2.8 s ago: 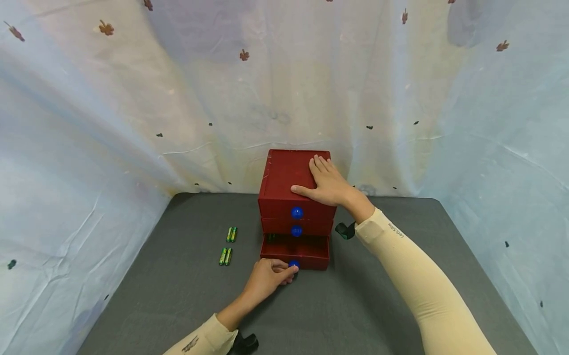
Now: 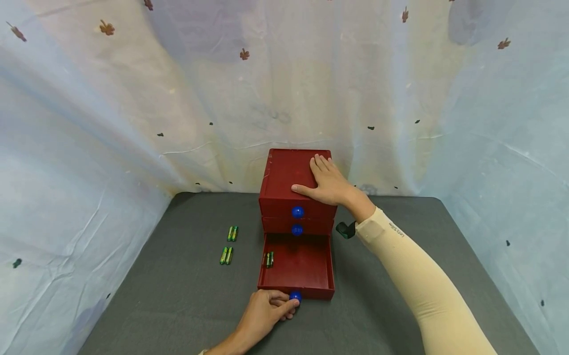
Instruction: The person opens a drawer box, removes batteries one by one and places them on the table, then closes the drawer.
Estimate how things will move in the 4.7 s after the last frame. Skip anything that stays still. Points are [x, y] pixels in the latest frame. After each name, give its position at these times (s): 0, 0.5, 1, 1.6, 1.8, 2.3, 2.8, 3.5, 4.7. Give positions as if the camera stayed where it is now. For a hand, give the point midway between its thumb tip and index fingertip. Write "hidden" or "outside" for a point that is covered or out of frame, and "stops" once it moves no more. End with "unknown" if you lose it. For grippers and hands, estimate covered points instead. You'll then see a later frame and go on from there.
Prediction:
left hand: [294, 305] [294, 308] [294, 311] [290, 317] [288, 314] [279, 288] [269, 268] [271, 261] [271, 264]

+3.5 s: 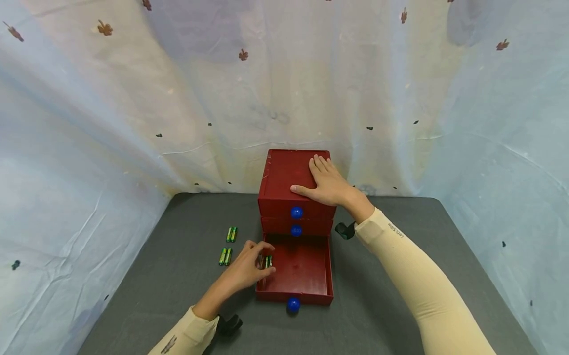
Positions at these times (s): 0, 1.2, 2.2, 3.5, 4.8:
green and black battery: [270, 262] [270, 261] [270, 260] [271, 254] [241, 263]
left hand: [270, 262] [270, 264] [268, 266] [268, 256] [238, 266]

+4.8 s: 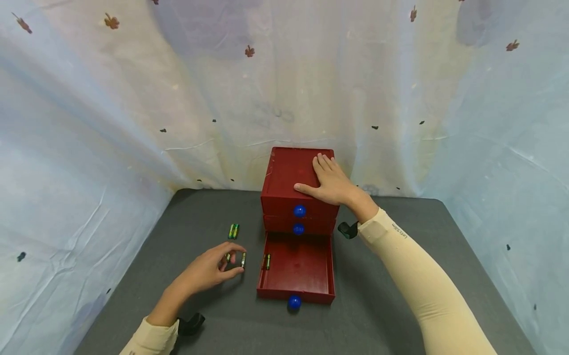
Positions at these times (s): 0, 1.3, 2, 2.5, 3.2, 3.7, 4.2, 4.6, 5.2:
green and black battery: [244, 260] [219, 272] [219, 273] hidden hidden hidden hidden [218, 274] [218, 274]
left hand: [240, 264] [216, 277] [217, 276] [226, 268] [256, 261] [269, 259] stops

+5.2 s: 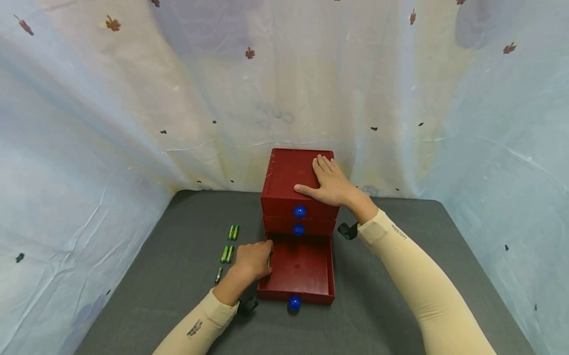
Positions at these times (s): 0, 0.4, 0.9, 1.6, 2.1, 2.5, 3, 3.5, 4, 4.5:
green and black battery: [269, 260] hidden hidden [272, 259] [271, 254] [269, 255] [261, 257] [246, 264] [233, 269] [226, 271]
left hand: [266, 262] [266, 260] [266, 260] [270, 262] [269, 259] [267, 259] [258, 262] [243, 268] [229, 273] [223, 277]

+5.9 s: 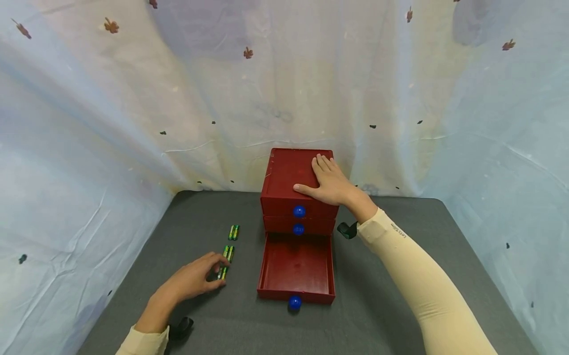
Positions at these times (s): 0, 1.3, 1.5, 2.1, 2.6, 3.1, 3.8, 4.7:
left hand: [223, 277] [248, 284] [255, 291] [274, 305] [280, 312] [283, 317] [285, 315] [288, 306]

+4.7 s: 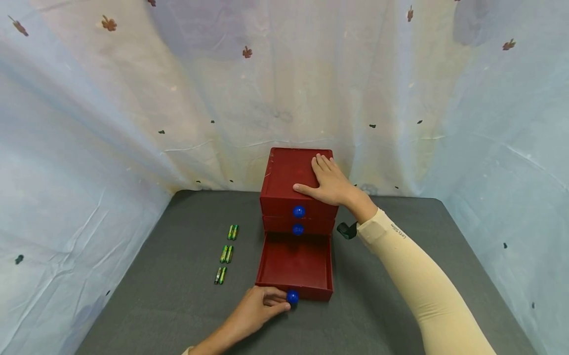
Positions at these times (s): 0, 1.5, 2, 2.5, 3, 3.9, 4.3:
red drawer with blue knob: [296, 269] [297, 263] [297, 259] [297, 256] [297, 253] [297, 245] [298, 242]
left hand: [288, 307] [291, 289] [291, 283] [291, 276] [290, 269] [291, 255] [291, 250]

